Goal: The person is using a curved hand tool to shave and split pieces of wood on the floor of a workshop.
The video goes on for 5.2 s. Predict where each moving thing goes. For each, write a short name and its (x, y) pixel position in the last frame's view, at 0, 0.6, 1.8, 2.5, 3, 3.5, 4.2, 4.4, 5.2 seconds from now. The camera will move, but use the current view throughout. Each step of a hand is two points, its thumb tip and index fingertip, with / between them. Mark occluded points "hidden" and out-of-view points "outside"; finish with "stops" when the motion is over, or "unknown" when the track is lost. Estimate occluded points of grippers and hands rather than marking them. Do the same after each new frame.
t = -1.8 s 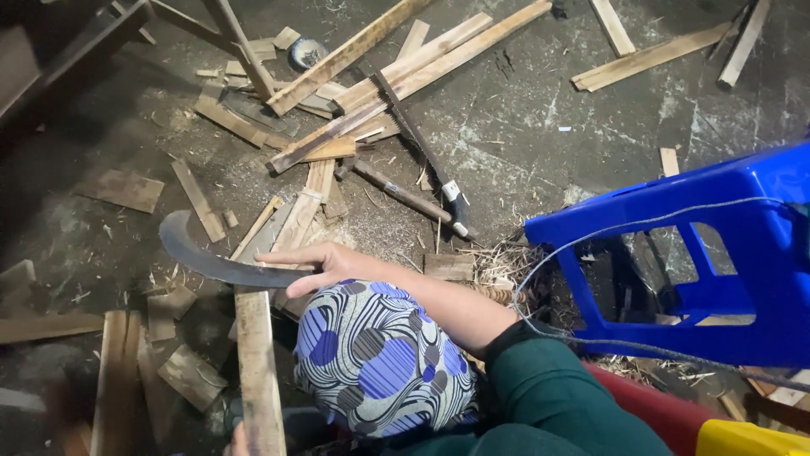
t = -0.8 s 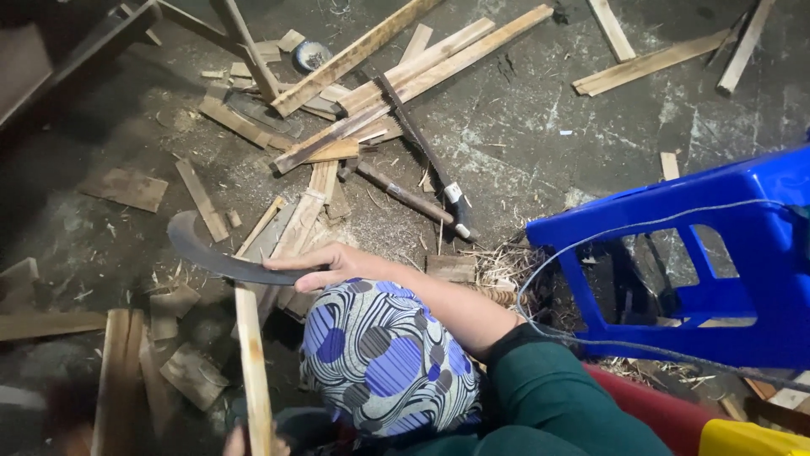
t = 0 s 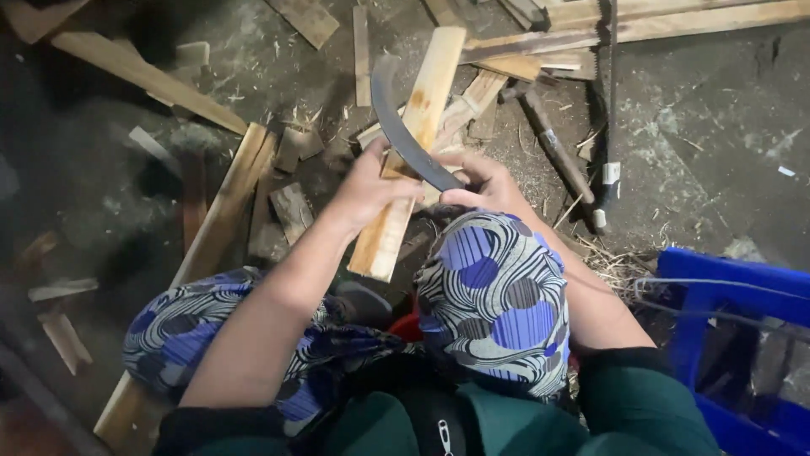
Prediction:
curved sickle knife: (404, 142) (399, 150) (392, 156) (404, 142) (548, 65) (596, 83) (414, 160) stops
pale wooden slat with a brown knot: (409, 155) (403, 172) (388, 167) (404, 190) (361, 223) (391, 161) (415, 149) (408, 166) (395, 195)
left hand: (426, 199)/(409, 147) (422, 221)/(393, 157) (419, 214)/(376, 160) (429, 216)/(414, 182) (373, 259)/(366, 204) (396, 213)/(381, 156) (426, 204)/(407, 149) (418, 218)/(400, 167) (416, 235)/(391, 186)
right hand: (442, 200)/(436, 153) (438, 209)/(446, 200) (429, 208)/(439, 203) (431, 198)/(432, 154) (550, 121)/(558, 75) (579, 180)/(586, 131) (446, 211)/(453, 213) stops

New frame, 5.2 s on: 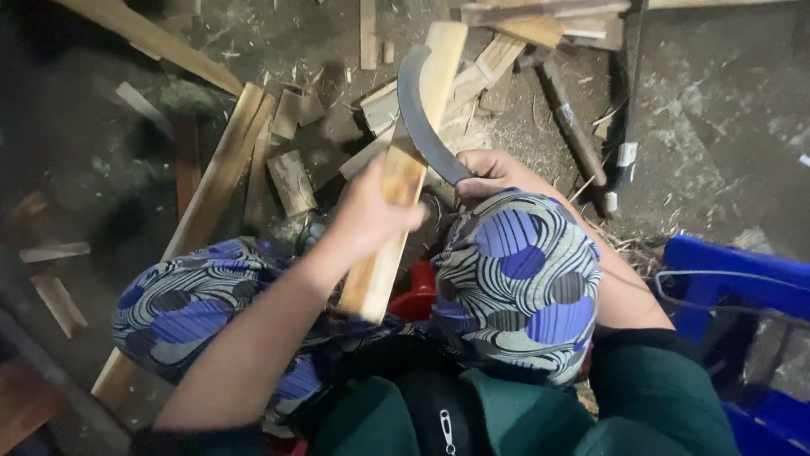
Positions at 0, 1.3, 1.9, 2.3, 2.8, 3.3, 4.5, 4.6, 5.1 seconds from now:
pale wooden slat with a brown knot: (404, 174) (413, 189) (397, 255) (382, 286) (392, 171) (399, 190) (402, 205) (388, 232) (410, 137)
left hand: (426, 217)/(399, 163) (433, 237)/(399, 173) (417, 310)/(381, 237) (384, 377)/(362, 293) (396, 192)/(403, 175) (393, 238)/(412, 207) (400, 247)/(414, 184) (382, 278)/(400, 207) (423, 173)/(407, 129)

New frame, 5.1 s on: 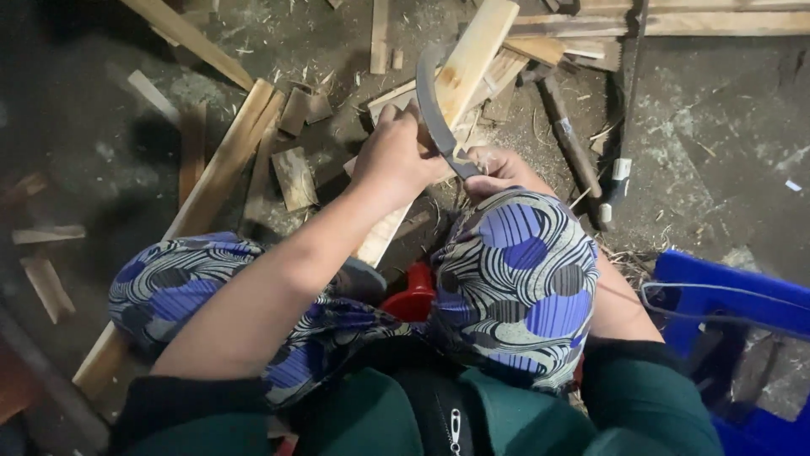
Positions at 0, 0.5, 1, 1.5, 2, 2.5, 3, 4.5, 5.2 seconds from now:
curved sickle knife: (438, 127) (439, 129) (430, 139) (456, 102) (447, 104) (538, 67) (476, 88) (428, 144) (423, 150)
pale wooden slat with a brown knot: (424, 133) (391, 215) (425, 163) (427, 154) (393, 173) (395, 188) (384, 209) (368, 279) (380, 282)
left hand: (434, 169)/(420, 126) (389, 271)/(369, 203) (423, 191)/(414, 151) (413, 200)/(408, 128) (386, 214)/(375, 146) (390, 226)/(387, 172) (373, 237)/(392, 194) (377, 307)/(387, 248) (376, 319)/(389, 263)
right hand: (464, 187)/(471, 188) (462, 187)/(470, 185) (459, 194)/(488, 97) (472, 161)/(477, 113) (461, 153)/(481, 84) (532, 120)/(546, 74) (488, 142)/(502, 86) (454, 196)/(463, 132) (459, 203)/(451, 149)

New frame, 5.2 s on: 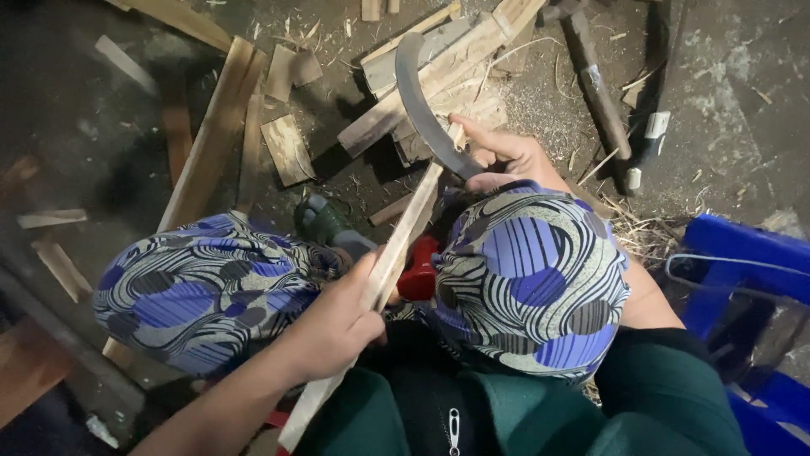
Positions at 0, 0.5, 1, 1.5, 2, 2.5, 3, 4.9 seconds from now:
curved sickle knife: (428, 124) (435, 121) (437, 128) (433, 126) (476, 89) (441, 113) (444, 108) (592, 61)
pale wooden slat with a brown knot: (380, 281) (401, 196) (406, 203) (389, 245) (351, 263) (384, 201) (366, 292) (387, 41)
left hand: (376, 326)/(390, 258) (412, 218)/(402, 151) (407, 228)/(405, 156) (398, 261)/(388, 186) (359, 288)/(349, 216) (391, 237)/(384, 159) (388, 301)/(384, 213) (417, 124)/(371, 103)
right hand: (470, 187)/(460, 124) (471, 182)/(491, 77) (470, 190)/(497, 76) (464, 192)/(479, 101) (497, 158)/(500, 106) (470, 178)/(492, 72) (462, 171)/(492, 69) (599, 76)/(565, 115)

